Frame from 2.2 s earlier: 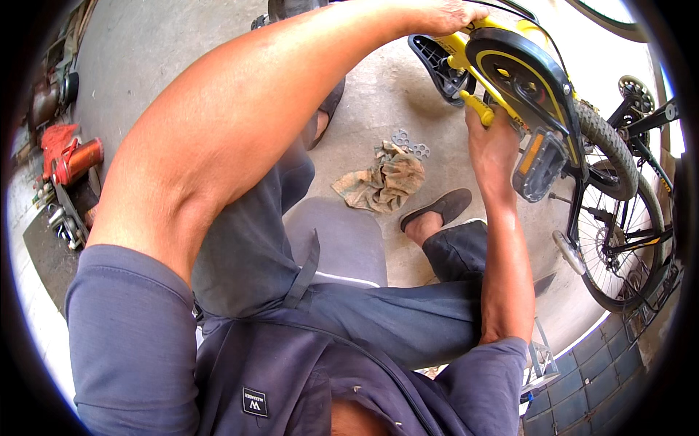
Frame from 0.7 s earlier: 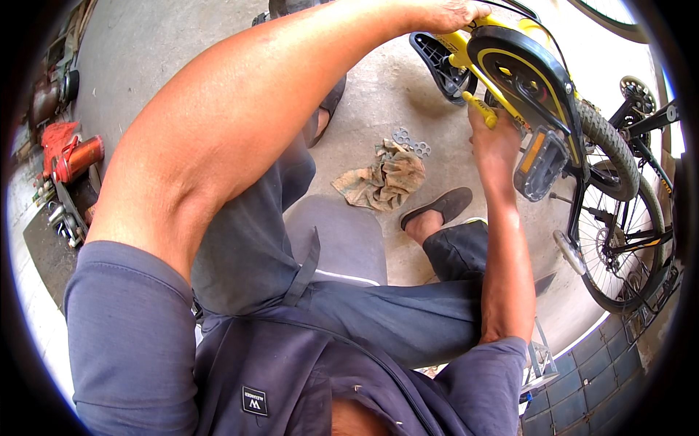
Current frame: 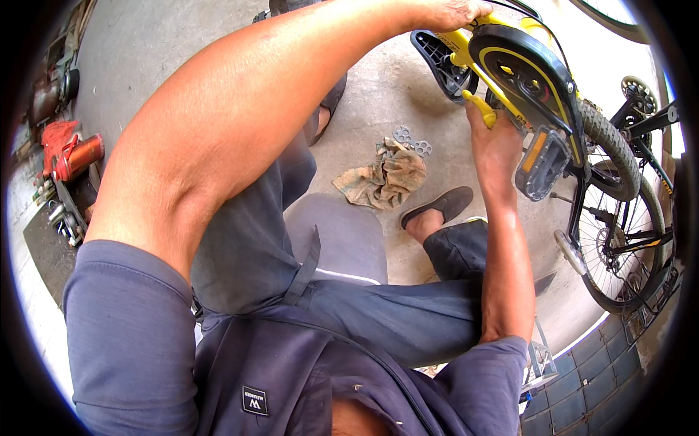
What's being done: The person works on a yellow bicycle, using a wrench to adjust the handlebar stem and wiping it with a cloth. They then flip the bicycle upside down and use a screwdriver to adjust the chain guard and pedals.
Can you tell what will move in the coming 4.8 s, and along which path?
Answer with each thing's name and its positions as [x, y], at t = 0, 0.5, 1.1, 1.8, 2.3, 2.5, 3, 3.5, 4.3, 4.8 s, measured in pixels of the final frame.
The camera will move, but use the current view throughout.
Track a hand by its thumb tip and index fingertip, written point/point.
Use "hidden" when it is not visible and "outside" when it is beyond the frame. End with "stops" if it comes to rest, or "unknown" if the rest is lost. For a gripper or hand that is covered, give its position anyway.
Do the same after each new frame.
yellow-handled screwdriver: [479, 106] [475, 107] [493, 111] stops
right hand: [471, 107]/[493, 110] [467, 112]/[485, 106] [487, 110]/[496, 116] [485, 109]/[494, 113] [485, 109]/[495, 114] [487, 107]/[497, 115] stops

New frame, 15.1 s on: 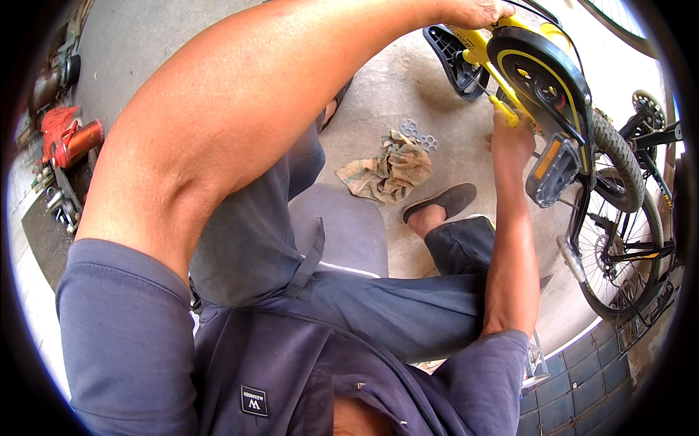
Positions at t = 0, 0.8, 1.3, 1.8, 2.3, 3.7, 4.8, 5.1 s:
yellow-handled screwdriver: [502, 109] [494, 106] [482, 83] [468, 69] [465, 69] [460, 71] stops
yellow children's bicycle: [517, 58] [516, 59] [515, 57] [516, 64] [515, 63] [515, 62] [492, 50] [493, 52]
left hand: [496, 17]/[492, 21] [501, 13]/[493, 16] [500, 17]/[491, 15] [505, 18]/[491, 19] [504, 19]/[491, 20] [500, 16]/[489, 18] [493, 10]/[478, 2] [497, 15]/[480, 5]
right hand: [498, 111]/[511, 114] [487, 111]/[501, 107] [478, 87]/[494, 82] [462, 73]/[479, 66] [461, 74]/[478, 67] [452, 80]/[467, 74] [451, 69]/[466, 68] [449, 69]/[456, 73]

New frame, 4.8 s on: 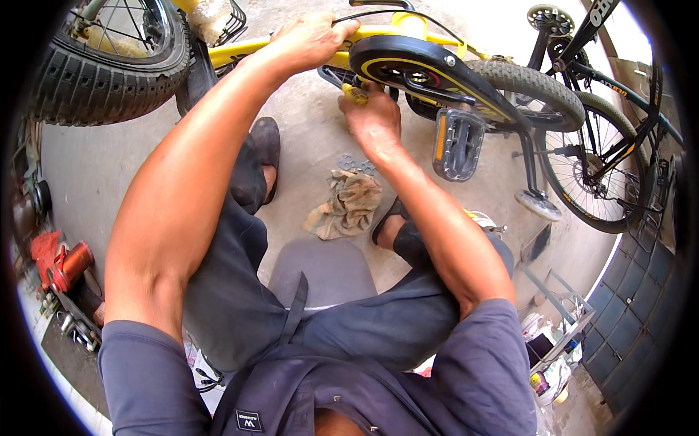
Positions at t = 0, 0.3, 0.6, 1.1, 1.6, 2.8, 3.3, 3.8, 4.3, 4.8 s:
yellow-handled screwdriver: [354, 94] [353, 94] [352, 98] [341, 132] hidden [339, 187] [332, 190] [320, 186] [351, 196] [332, 139]
yellow children's bicycle: [377, 61] [378, 62] [375, 57] [359, 42] [379, 54] [386, 54] stops
left hand: [353, 28]/[343, 26] [357, 32]/[344, 28] [353, 25]/[338, 27] [316, 13]/[292, 3] [264, 97]/[273, 74] [345, 211]/[346, 195] [323, 208]/[332, 195] [310, 206]/[320, 191] [343, 213]/[346, 204] [332, 175]/[335, 162]
right hand: [345, 99]/[362, 89] [344, 99]/[356, 98] [347, 101]/[354, 108] [336, 144]/[344, 139] [327, 144]/[322, 134] [486, 296]/[485, 276] [459, 303]/[459, 309] [457, 294]/[452, 305] [464, 312]/[460, 313] [490, 299]/[490, 287]

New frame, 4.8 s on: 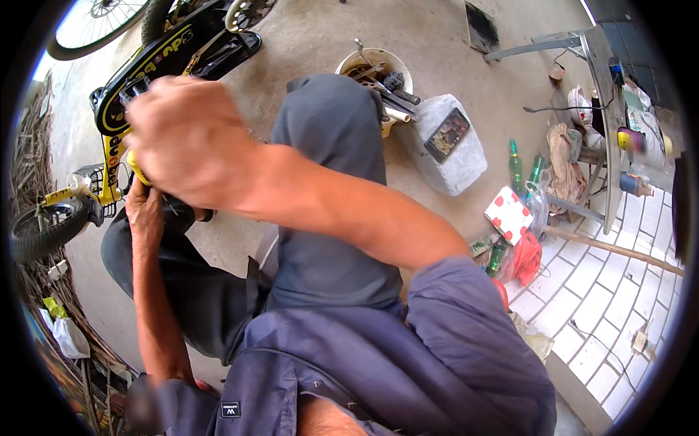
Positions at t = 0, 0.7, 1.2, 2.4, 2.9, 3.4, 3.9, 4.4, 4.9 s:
yellow-handled screwdriver: [138, 168] [179, 114] hidden [162, 123] [169, 113] [185, 110] [178, 112] [163, 120] [139, 148]
yellow children's bicycle: [122, 109] [122, 109] [122, 109] [132, 113] [137, 106] [135, 109] [138, 105] [139, 107] [124, 118]
left hand: [160, 179]/[160, 172] [190, 131]/[189, 125] [184, 133]/[183, 127] [170, 112]/[172, 107] [172, 114]/[174, 107] [172, 114]/[169, 107] [171, 114]/[168, 105] [166, 112]/[161, 104] [80, 273]/[81, 268]
right hand: [143, 136]/[154, 126] [170, 117]/[177, 103] [192, 124]/[197, 117] [168, 128]/[184, 110] [165, 121]/[180, 110] [190, 112]/[198, 102] [178, 115]/[189, 105] [158, 125]/[170, 109] [134, 154]/[139, 137]

